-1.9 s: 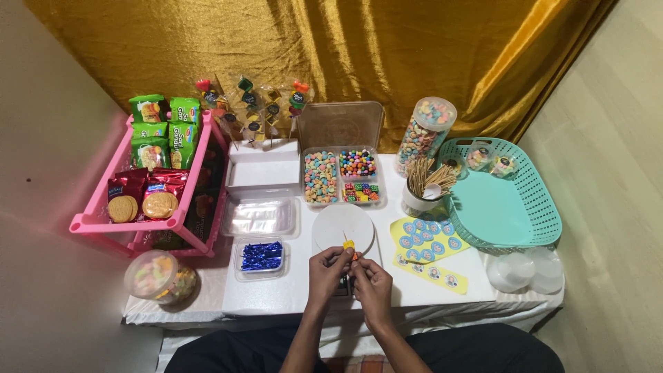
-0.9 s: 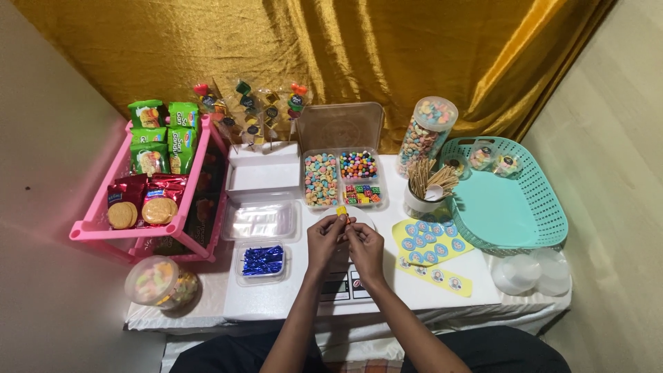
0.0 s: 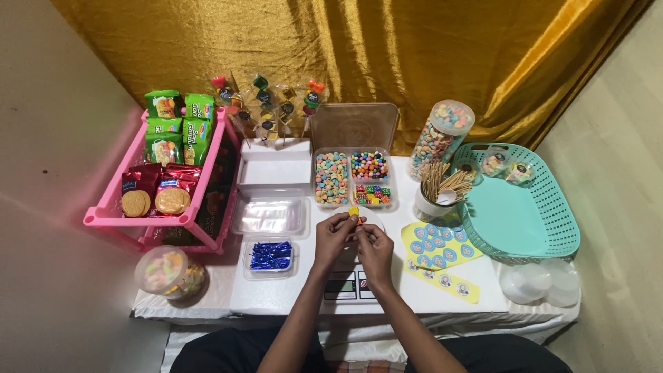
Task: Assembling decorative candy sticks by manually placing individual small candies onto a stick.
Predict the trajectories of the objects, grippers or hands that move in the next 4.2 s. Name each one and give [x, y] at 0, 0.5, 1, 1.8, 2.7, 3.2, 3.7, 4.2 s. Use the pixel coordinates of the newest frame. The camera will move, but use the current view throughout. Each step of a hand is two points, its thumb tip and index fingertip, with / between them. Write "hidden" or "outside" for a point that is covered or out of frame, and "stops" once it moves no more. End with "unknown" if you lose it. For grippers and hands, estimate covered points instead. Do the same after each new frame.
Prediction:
wooden skewer with yellow and orange candies: [356, 217] [356, 218] [357, 220] [359, 221] [372, 219] [374, 219] [374, 220] [362, 226]
red dice candy: hidden hidden hidden hidden hidden hidden [359, 198] [343, 209]
left hand: [358, 216]/[358, 214] [360, 221]/[357, 215] [354, 217]/[356, 216] [351, 215]/[356, 217] [369, 202]/[373, 199] [373, 201]/[376, 198] [365, 201]/[362, 189] [340, 205]/[336, 200]
right hand: [359, 229]/[353, 230] [360, 232]/[354, 231] [359, 232]/[354, 232] [361, 231]/[356, 232] [374, 229]/[370, 230] [376, 229]/[372, 229] [376, 231]/[372, 231] [365, 234]/[362, 236]

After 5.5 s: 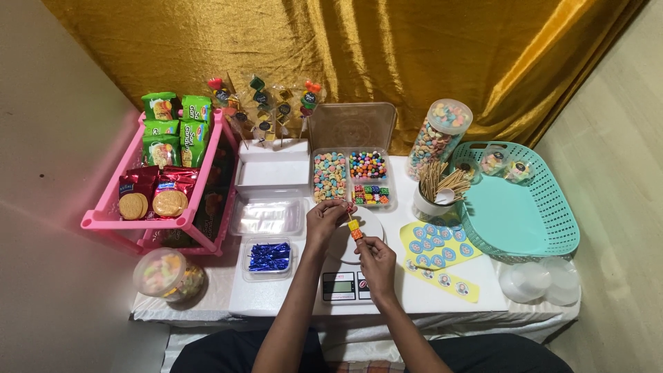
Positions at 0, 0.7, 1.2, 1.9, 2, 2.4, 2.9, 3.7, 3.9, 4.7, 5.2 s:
left hand: [347, 205]/[342, 203] [345, 205]/[341, 203] [345, 206]/[342, 203] [353, 211]/[346, 205] [354, 211]/[347, 206] [355, 213]/[353, 210] [353, 218]/[355, 215] [357, 217]/[358, 216] [356, 218]/[359, 215] [359, 221]/[361, 218] [365, 227]/[362, 220]

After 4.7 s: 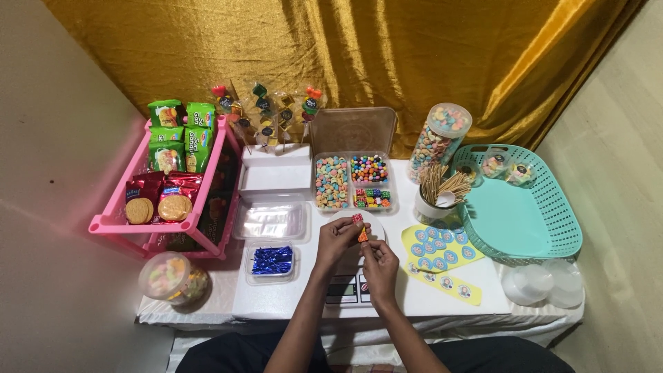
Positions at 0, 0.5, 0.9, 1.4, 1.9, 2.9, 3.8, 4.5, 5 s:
left hand: [360, 225]/[362, 223] [365, 231]/[363, 225] [365, 235]/[360, 222] [366, 235]/[361, 222] [356, 214]/[359, 213] [354, 219]/[360, 221] [336, 213]/[342, 213] [286, 231]/[284, 214] [284, 226]/[282, 207]

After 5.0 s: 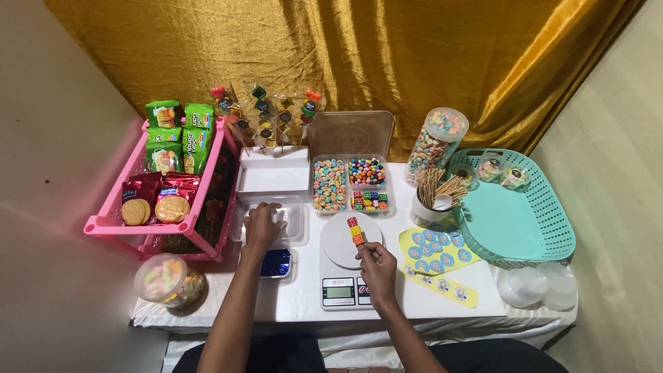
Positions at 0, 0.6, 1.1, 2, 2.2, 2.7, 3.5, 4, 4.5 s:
wooden skewer with yellow and orange candies: [358, 238] [356, 239] [357, 238] [354, 240] [353, 240] [352, 240] [349, 241] [346, 244] [337, 250]
red dice candy: [352, 222] [351, 222] [352, 222] [348, 223] [346, 224] [346, 224] [343, 225] [337, 228] [325, 235]
clear plastic candy sleeve: [271, 221] [274, 220] [271, 216] [298, 230] [307, 227] [309, 224] [319, 227] [299, 224] [295, 227]
left hand: [282, 226]/[280, 207] [277, 214]/[277, 213] [263, 191]/[267, 211] [292, 218]/[294, 210] [301, 218]/[304, 215] [299, 217]/[305, 218] [313, 224]/[306, 213] [299, 218]/[291, 212] [297, 218]/[294, 213]
right hand: [359, 249]/[357, 249] [359, 249]/[355, 248] [360, 248]/[356, 248] [356, 251]/[353, 250] [355, 250]/[352, 251] [355, 250]/[352, 251] [352, 251]/[350, 251] [350, 254]/[347, 255] [342, 258]/[338, 260]

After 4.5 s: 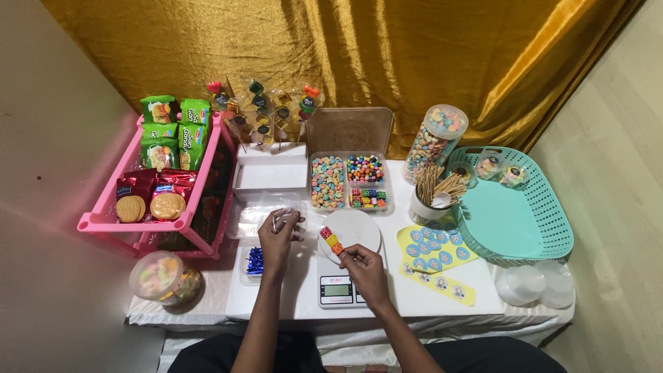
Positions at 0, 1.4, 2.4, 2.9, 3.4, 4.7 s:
wooden skewer with yellow and orange candies: [337, 248] [341, 246] [339, 248] [336, 249] [322, 239] [312, 229]
red dice candy: [325, 233] [330, 231] [327, 235] [324, 236] [310, 226] [298, 217]
clear plastic candy sleeve: [295, 225] [305, 229] [306, 230] [324, 238] [325, 239] [315, 231]
left hand: [297, 215]/[294, 210] [296, 215]/[293, 215] [303, 220]/[299, 217] [326, 236]/[323, 233] [315, 228]/[311, 227] [323, 232]/[322, 230]
right hand: [342, 256]/[338, 258] [345, 254]/[342, 252] [344, 256]/[342, 253] [344, 256]/[350, 247] [342, 258]/[343, 264] [339, 262]/[337, 262]

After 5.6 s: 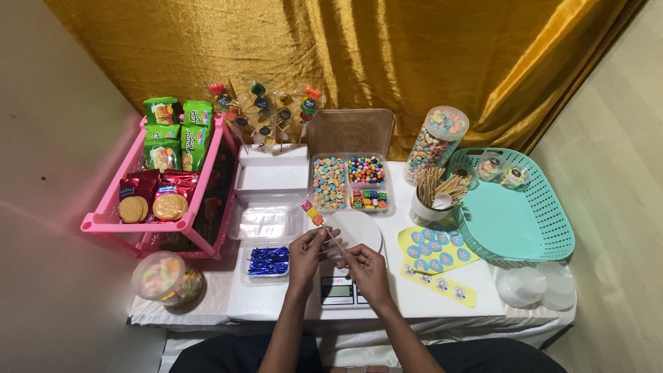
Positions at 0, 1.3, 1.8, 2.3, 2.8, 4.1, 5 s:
wooden skewer with yellow and orange candies: [318, 221] [318, 219] [326, 224] [344, 231] [344, 233] [347, 243] [353, 236]
red dice candy: [307, 205] [308, 202] [320, 205] [342, 211] [343, 214] [350, 224] [356, 217]
clear plastic candy sleeve: [319, 222] [318, 219] [325, 221] [343, 225] [344, 227] [348, 236] [354, 230]
left hand: [323, 231]/[329, 229] [327, 235]/[329, 231] [333, 243]/[335, 238] [347, 250]/[349, 246] [346, 252]/[348, 249] [347, 262]/[347, 261] [339, 251]/[337, 245]
right hand: [343, 253]/[341, 257] [339, 256]/[337, 259] [359, 246]/[359, 240] [355, 248]/[356, 239] [350, 251]/[347, 247] [350, 257]/[345, 255] [350, 248]/[347, 249]

